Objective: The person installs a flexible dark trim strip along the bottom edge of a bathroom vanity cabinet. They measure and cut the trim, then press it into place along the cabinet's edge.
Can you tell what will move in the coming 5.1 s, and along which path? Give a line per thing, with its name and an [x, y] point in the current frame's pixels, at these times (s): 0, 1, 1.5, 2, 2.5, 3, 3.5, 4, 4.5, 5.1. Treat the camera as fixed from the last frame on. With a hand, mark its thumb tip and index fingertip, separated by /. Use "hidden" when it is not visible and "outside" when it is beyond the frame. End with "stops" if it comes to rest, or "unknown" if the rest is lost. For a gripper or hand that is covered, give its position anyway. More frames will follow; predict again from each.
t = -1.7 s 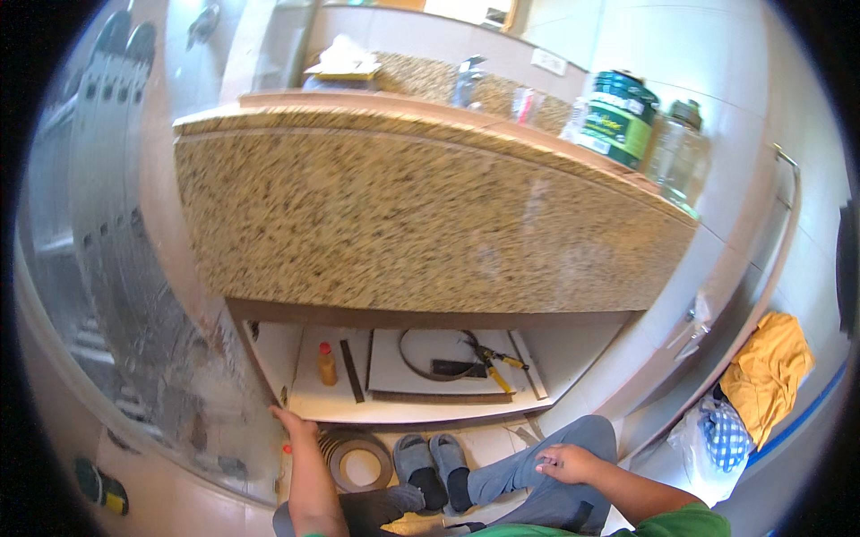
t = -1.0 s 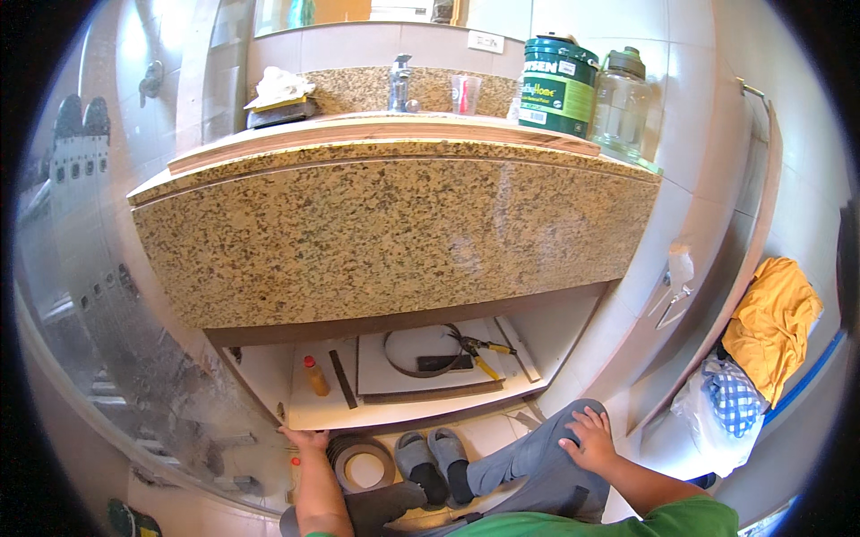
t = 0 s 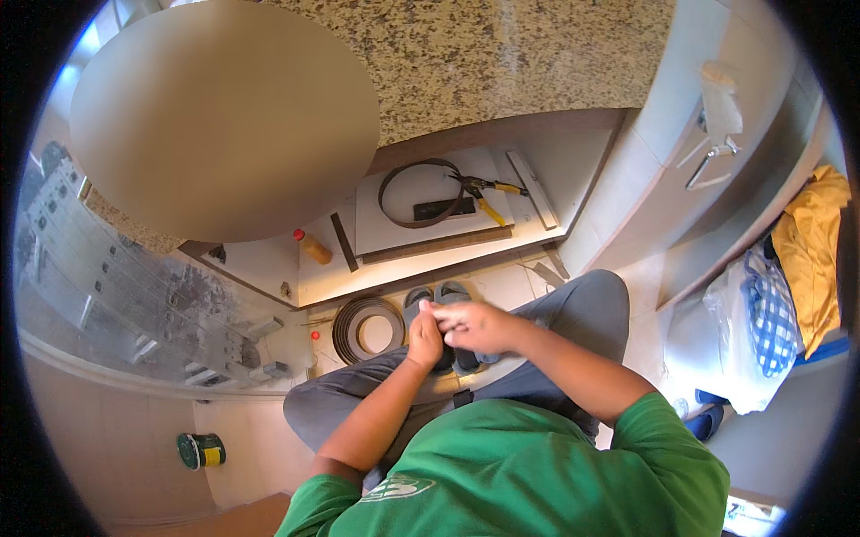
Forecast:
curled dark brown trim strip: [419, 192] [419, 192] [419, 192] [419, 192] [419, 192] [416, 194] [414, 207] [472, 262] [485, 282] [450, 127]
left hand: [429, 307]/[454, 313] [630, 404]/[586, 372] [423, 299]/[402, 331] [437, 393]/[436, 370] [446, 391]/[440, 378] [446, 390]/[441, 378] [437, 380]/[437, 375] [371, 381]/[366, 384] [404, 460]/[377, 442] [431, 456]/[407, 438]
right hand: [444, 339]/[421, 314] [473, 323]/[472, 315] [473, 317]/[486, 322] [487, 340]/[487, 329] [483, 342]/[487, 333] [445, 224]/[443, 211] [436, 221]/[430, 214] [522, 280]/[513, 258] [557, 257]/[535, 239] [524, 90]/[507, 80]

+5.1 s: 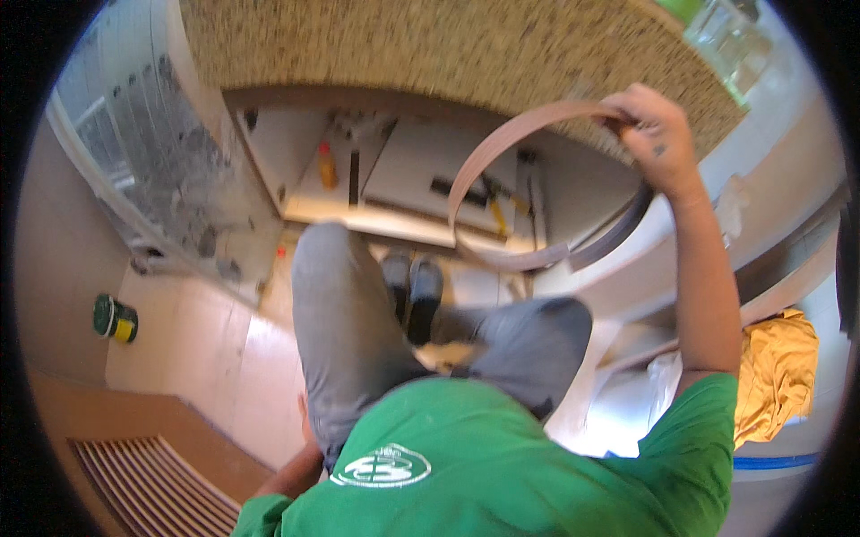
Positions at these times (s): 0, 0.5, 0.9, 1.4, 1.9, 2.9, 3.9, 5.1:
curled dark brown trim strip: [544, 118] [536, 175] [472, 148] [251, 132] [254, 151] [257, 173] [252, 160] hidden
small wooden box stool: [417, 326] [417, 326] [417, 326] [417, 326] [417, 326] [417, 326] [300, 444] [255, 400]
right hand: [616, 122]/[608, 110] [610, 173]/[602, 167] [486, 160]/[512, 155] [279, 137]/[305, 141] [305, 131]/[323, 145] [306, 167]/[318, 163] [307, 175]/[315, 175] unknown

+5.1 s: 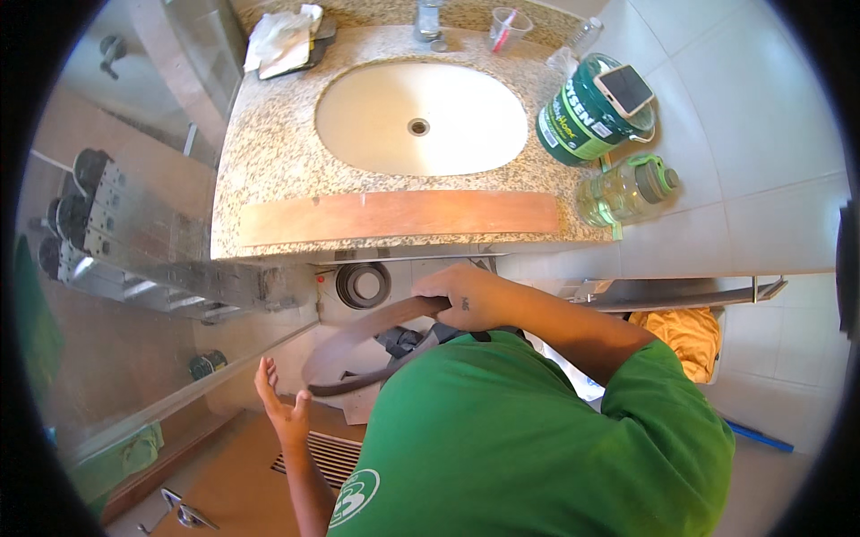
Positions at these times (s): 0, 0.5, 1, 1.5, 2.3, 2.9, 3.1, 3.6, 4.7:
curled dark brown trim strip: [374, 325] [468, 292] [508, 309] [500, 370] [487, 335] [404, 366] [416, 370] [402, 365] [379, 369]
small glue bottle with red cap: [340, 231] [340, 231] [340, 231] [340, 231] [340, 231] [340, 231] [340, 231] [340, 231] [363, 286]
left hand: [295, 388]/[271, 370] [367, 427]/[376, 430] [366, 419]/[374, 423] [334, 401]/[343, 405] [363, 383]/[369, 391] [474, 349]/[468, 350] [474, 346]/[469, 350] [462, 342]/[459, 349] [430, 364]/[430, 366]
right hand: [437, 318]/[430, 305] [492, 305]/[485, 292] [532, 334]/[529, 331] [514, 425]/[510, 418] [505, 353]/[501, 339] [463, 323]/[458, 314] [456, 277]/[455, 277] [402, 257]/[403, 252] [371, 289]/[372, 280]

